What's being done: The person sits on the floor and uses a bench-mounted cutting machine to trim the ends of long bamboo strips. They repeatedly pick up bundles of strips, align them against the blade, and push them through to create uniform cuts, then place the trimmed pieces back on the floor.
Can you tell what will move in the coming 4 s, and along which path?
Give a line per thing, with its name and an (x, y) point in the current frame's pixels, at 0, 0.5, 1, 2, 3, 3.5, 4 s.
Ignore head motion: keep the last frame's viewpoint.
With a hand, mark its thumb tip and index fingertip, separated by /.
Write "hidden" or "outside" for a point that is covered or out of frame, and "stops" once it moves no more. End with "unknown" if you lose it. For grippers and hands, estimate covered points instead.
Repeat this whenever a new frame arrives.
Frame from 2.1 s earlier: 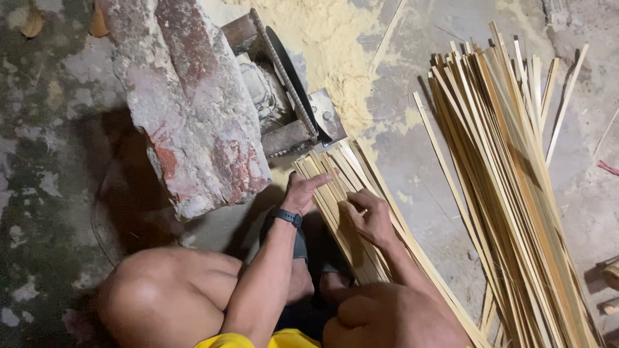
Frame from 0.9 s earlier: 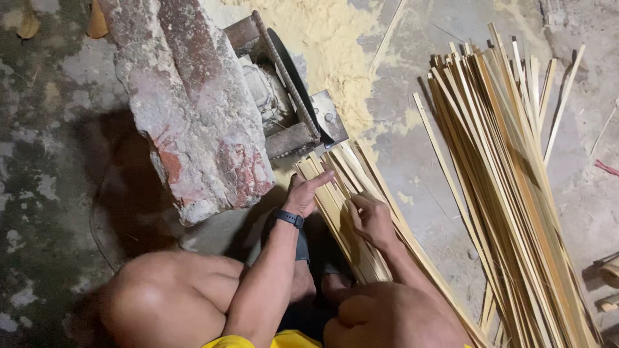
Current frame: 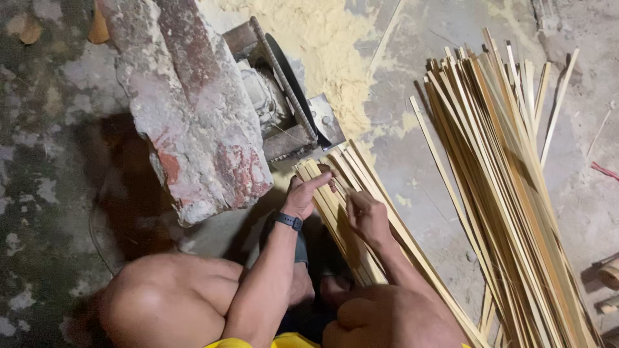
small bundle of bamboo strips: (355, 244) (355, 248) (391, 294) (486, 241) hidden hidden hidden
bundle of long bamboo strips: (414, 253) (414, 253) (414, 253) (413, 251) (586, 312) (589, 312) (467, 343)
left hand: (326, 178)/(328, 171) (323, 173)/(327, 174) (359, 183)/(359, 188) (365, 212)/(359, 216) (438, 285)/(431, 247) (408, 265)/(416, 275) (353, 221)/(367, 218)
right hand: (351, 196)/(344, 189) (345, 185)/(347, 188) (371, 294)/(388, 270) (452, 200)/(455, 209) (589, 252)/(609, 250) unknown

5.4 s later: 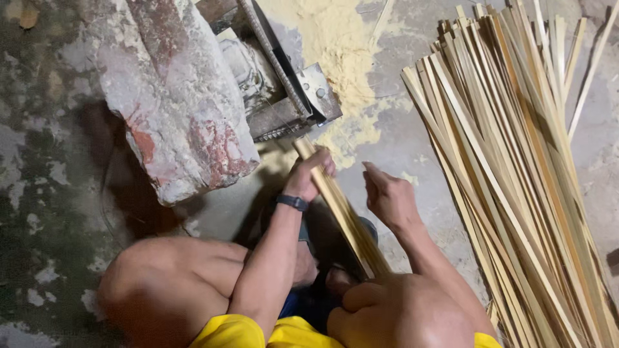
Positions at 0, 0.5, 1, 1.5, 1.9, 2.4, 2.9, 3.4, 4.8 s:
left hand: (322, 155)/(327, 157) (328, 165)/(325, 158) (332, 164)/(335, 155) (326, 158)/(334, 156) (326, 159)/(321, 155) (329, 160)/(333, 149) (327, 159)/(321, 154) (332, 163)/(330, 157) (324, 153)/(327, 150)
right hand: (369, 177)/(365, 165) (339, 157)/(340, 150) (352, 193)/(357, 181) (357, 180)/(352, 165) (335, 155)/(335, 138) (351, 171)/(347, 162) (352, 176)/(347, 156) (352, 186)/(351, 182) (348, 166)/(349, 155)

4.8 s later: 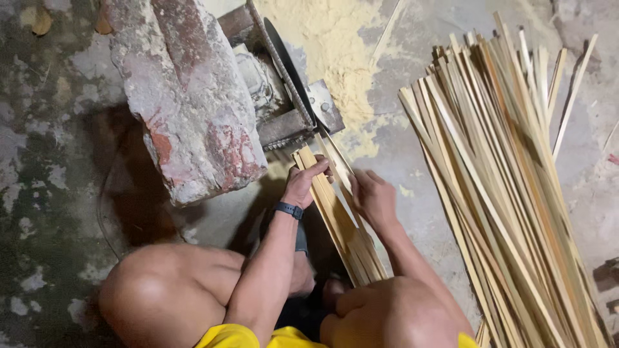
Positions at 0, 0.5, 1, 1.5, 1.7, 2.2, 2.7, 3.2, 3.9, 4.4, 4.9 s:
right hand: (349, 176)/(350, 165) (348, 174)/(344, 168) (346, 189)/(346, 181) (332, 163)/(333, 149) (351, 176)/(352, 169) (337, 163)/(336, 153) (343, 194)/(347, 184) (348, 171)/(344, 161) (346, 193)/(351, 177) (334, 162)/(333, 151) (346, 186)/(343, 176)

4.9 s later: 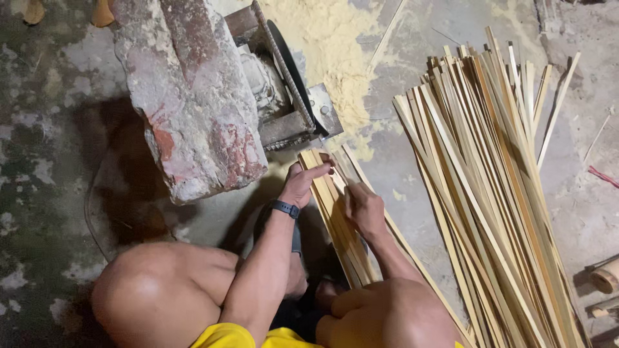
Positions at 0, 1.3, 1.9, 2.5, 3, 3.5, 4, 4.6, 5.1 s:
left hand: (327, 169)/(325, 159) (326, 175)/(321, 165) (332, 172)/(311, 164) (325, 165)/(308, 166) (330, 166)/(326, 160) (330, 170)/(328, 166) (316, 164)/(327, 163) (326, 164)/(331, 175) (331, 184)/(332, 174)
right hand: (347, 188)/(344, 178) (333, 172)/(337, 154) (344, 198)/(344, 198) (334, 161)/(336, 155) (347, 188)/(345, 183) (348, 173)/(344, 161) (347, 175)/(342, 164) (335, 205)/(339, 187) (354, 197)/(348, 174)

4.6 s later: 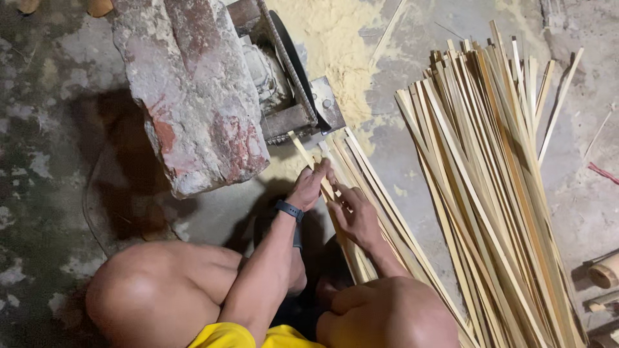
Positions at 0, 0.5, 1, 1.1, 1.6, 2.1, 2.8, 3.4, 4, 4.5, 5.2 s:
bundle of long bamboo strips: (356, 253) (355, 253) (352, 254) (353, 254) (350, 252) (350, 252) (343, 253) (339, 251) (335, 253) (333, 257) (342, 273)
left hand: (326, 163)/(330, 174) (331, 183)/(331, 173) (328, 174)/(320, 164) (328, 173)/(318, 165) (326, 170)/(323, 159) (323, 165)/(323, 162) (314, 169)/(313, 169) (304, 172)/(306, 173) (298, 171)/(298, 171) (274, 173)/(273, 175) (271, 180)/(272, 181)
right hand: (335, 204)/(340, 186) (354, 196)/(348, 173) (356, 206)/(362, 188) (342, 214)/(348, 196) (351, 198)/(352, 186) (344, 172)/(341, 162) (393, 186)/(390, 179) (356, 189)/(352, 186) (334, 165)/(336, 168) (490, 229)/(486, 232) (464, 335)/(466, 328)

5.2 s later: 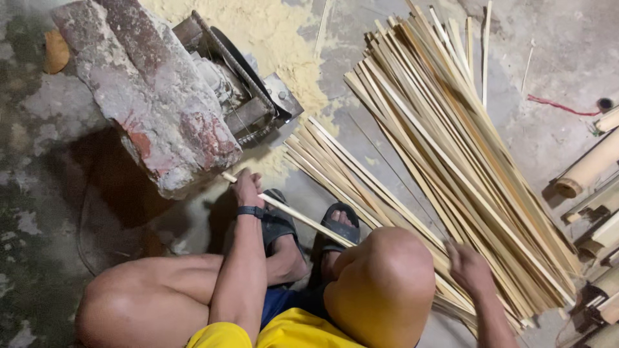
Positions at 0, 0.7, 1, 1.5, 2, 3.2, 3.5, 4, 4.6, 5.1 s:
bundle of long bamboo strips: (334, 235) (342, 220) (346, 210) (351, 210) (349, 208) (349, 201) stops
left hand: (247, 169)/(248, 171) (294, 163)/(295, 154) (300, 153)/(299, 149) (301, 150)/(303, 152) (301, 148)/(301, 147) (297, 140)/(292, 138) (301, 136)/(297, 133) (297, 140)/(293, 135) (302, 146)/(298, 137) (303, 138)/(299, 136)
right hand: (448, 248)/(450, 244) (330, 181)/(329, 180) (332, 178)/(334, 179) (343, 158)/(343, 160) (335, 129)/(332, 124) (316, 137)/(313, 134) (327, 152)/(323, 147) (314, 140)/(308, 133) (312, 137)/(308, 132) (320, 153)/(318, 151)

